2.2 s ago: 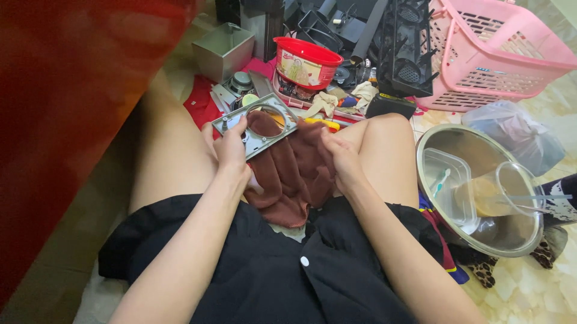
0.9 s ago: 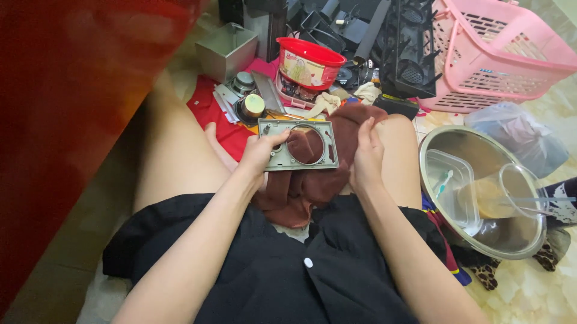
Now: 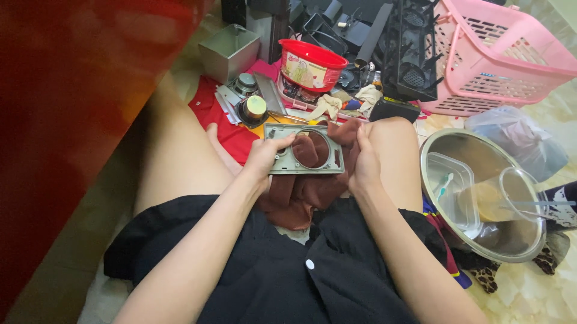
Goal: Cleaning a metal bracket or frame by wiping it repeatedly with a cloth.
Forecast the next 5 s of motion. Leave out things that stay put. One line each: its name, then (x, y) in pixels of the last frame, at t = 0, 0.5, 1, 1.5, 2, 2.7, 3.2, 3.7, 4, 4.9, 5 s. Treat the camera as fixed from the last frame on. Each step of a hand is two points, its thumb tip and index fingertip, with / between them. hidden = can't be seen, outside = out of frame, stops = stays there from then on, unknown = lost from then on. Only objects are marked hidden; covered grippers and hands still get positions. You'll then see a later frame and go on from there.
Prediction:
gray metal frame with round cutouts: (304, 149) (290, 139) (309, 154) (260, 113) (262, 86) (258, 131) (242, 112) (268, 124) (261, 124) (238, 120) (238, 120)
brown cloth: (305, 179) (314, 177) (308, 182) (306, 170) (349, 153) (343, 170) (355, 180) stops
left hand: (298, 133)/(290, 137) (275, 124)/(263, 125) (299, 132)/(295, 133) (254, 102)/(240, 113) (236, 83)/(251, 90) (252, 112)/(223, 120) (219, 102)/(238, 116) (251, 109)/(254, 117) (248, 112)/(237, 112) (227, 109)/(234, 120) (226, 110)/(234, 120)
right hand: (362, 127)/(348, 122) (345, 129)/(346, 136) (359, 123)/(341, 124) (349, 136)/(352, 136) (453, 112)/(463, 97) (330, 173)/(341, 145) (331, 184)/(346, 154) (330, 182)/(345, 155) (331, 183)/(346, 155) (306, 143)/(293, 128) (305, 141)/(294, 133)

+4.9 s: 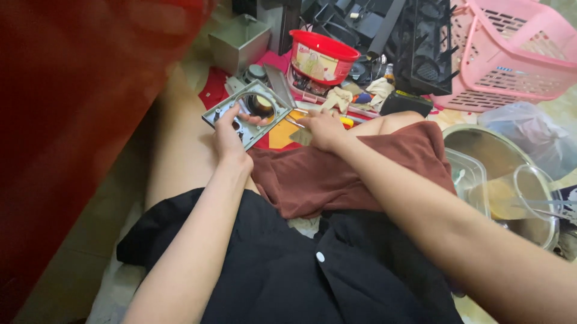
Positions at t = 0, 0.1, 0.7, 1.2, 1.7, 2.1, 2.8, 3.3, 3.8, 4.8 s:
gray metal frame with round cutouts: (248, 115) (248, 116) (311, 145) (314, 161) (313, 157) (312, 156) stops
small beige sandpaper piece: (301, 137) (301, 139) (361, 124) (353, 149) (351, 154) (350, 155) (352, 151) (349, 154) (352, 150) (348, 150)
left hand: (237, 104)/(243, 115) (236, 104)/(243, 115) (293, 121)/(291, 139) (298, 133)/(304, 151) (296, 134)/(302, 148) (291, 119)/(302, 144) (284, 119)/(300, 143) stops
right hand: (314, 139)/(301, 124) (313, 137)/(302, 129) (360, 114)/(364, 110) (348, 139)/(352, 136) (349, 147)/(352, 145) (348, 145)/(351, 144) (351, 144)/(354, 143) (349, 146)/(351, 146) (352, 141)/(354, 142) (342, 146)/(348, 142)

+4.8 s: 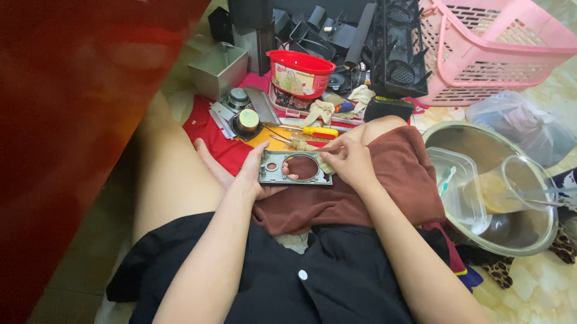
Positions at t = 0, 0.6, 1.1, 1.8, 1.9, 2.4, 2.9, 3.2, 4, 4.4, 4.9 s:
gray metal frame with round cutouts: (295, 167) (292, 151) (297, 157) (301, 165) (304, 170) stops
small beige sandpaper piece: (326, 162) (332, 153) (334, 154) (338, 145) (339, 143) (329, 149) (316, 150) (320, 146) (307, 148) (307, 146) (310, 143)
left hand: (265, 137)/(284, 156) (256, 124)/(276, 139) (264, 125)/(285, 148) (273, 127)/(290, 153) (279, 128)/(295, 156) (282, 129)/(298, 162) (280, 125)/(299, 164) stops
right hand: (325, 157)/(331, 152) (323, 149)/(322, 159) (327, 146)/(330, 152) (333, 141)/(333, 144) (333, 136)/(333, 136) (322, 146)/(317, 146) (313, 148)/(308, 144) (317, 150)/(324, 139) (313, 146)/(309, 139) (313, 146)/(308, 139) (317, 143)/(314, 139)

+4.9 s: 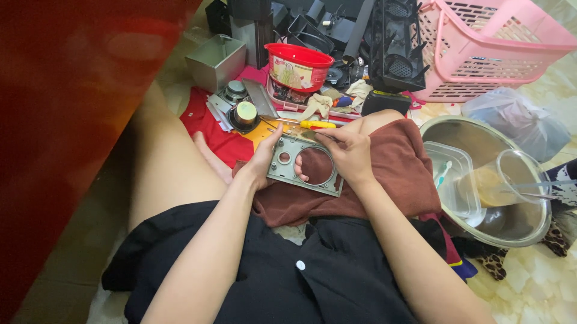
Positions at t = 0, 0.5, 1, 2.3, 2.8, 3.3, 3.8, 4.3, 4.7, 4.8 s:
gray metal frame with round cutouts: (307, 165) (307, 165) (307, 164) (306, 165) (306, 166) (299, 148) (287, 134) (315, 123) (301, 141) (300, 141)
small beige sandpaper piece: (313, 136) (311, 141) (317, 140) (309, 141) (309, 139) (356, 118) (311, 143) (327, 135) (316, 149) (309, 152)
left hand: (278, 115)/(301, 156) (278, 115)/(301, 157) (278, 115)/(302, 155) (279, 116)/(302, 157) (279, 116)/(302, 156) (258, 117)/(289, 141) (240, 122)/(277, 127) (284, 125)/(307, 128) (276, 127)/(293, 132) (273, 127)/(288, 131)
right hand: (319, 136)/(317, 131) (317, 140)/(315, 135) (323, 139)/(322, 134) (318, 143)/(315, 137) (319, 141)/(315, 135) (355, 115)/(351, 121) (317, 140)/(315, 145) (328, 129)/(329, 132) (318, 138)/(319, 141) (312, 149)/(316, 144)

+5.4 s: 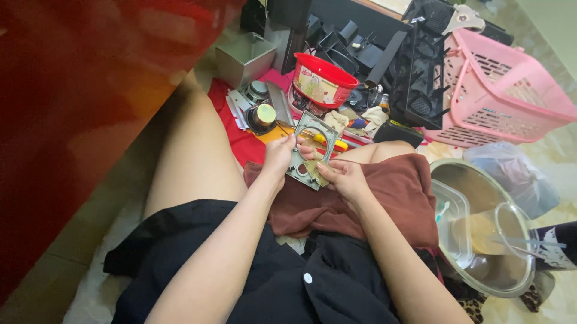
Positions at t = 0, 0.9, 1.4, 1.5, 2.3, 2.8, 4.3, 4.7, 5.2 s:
gray metal frame with round cutouts: (310, 150) (308, 146) (306, 145) (306, 145) (297, 137) (299, 138) (305, 140) stops
small beige sandpaper piece: (316, 172) (324, 167) (322, 169) (322, 169) (325, 173) (327, 166) (334, 162) (329, 163) (330, 169)
left hand: (290, 131)/(302, 138) (285, 129)/(298, 137) (283, 127)/(294, 138) (284, 126)/(295, 138) (274, 122)/(286, 134) (274, 122)/(285, 134) (284, 123)/(293, 134) (291, 123)/(299, 135) (289, 123)/(298, 134)
right hand: (318, 164)/(321, 164) (328, 162)/(325, 170) (326, 162)/(324, 169) (326, 163)/(324, 169) (324, 166)/(323, 170) (327, 163)/(327, 166) (329, 160)/(334, 157) stops

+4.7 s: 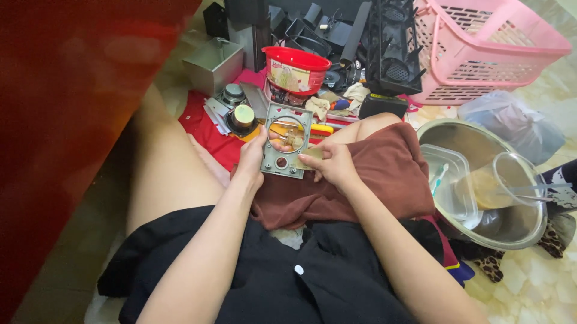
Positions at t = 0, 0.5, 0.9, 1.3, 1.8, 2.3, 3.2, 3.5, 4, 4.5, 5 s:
small beige sandpaper piece: (308, 158) (311, 164) (310, 160) (306, 161) (301, 153) (298, 155) (294, 160) (300, 157) (291, 165) (297, 159) (296, 160)
left hand: (263, 126)/(274, 136) (260, 126)/(273, 135) (261, 126)/(273, 136) (258, 127)/(271, 136) (249, 126)/(264, 134) (250, 127)/(264, 135) (259, 129)/(272, 139) (255, 129)/(269, 138) (265, 131)/(278, 141) stops

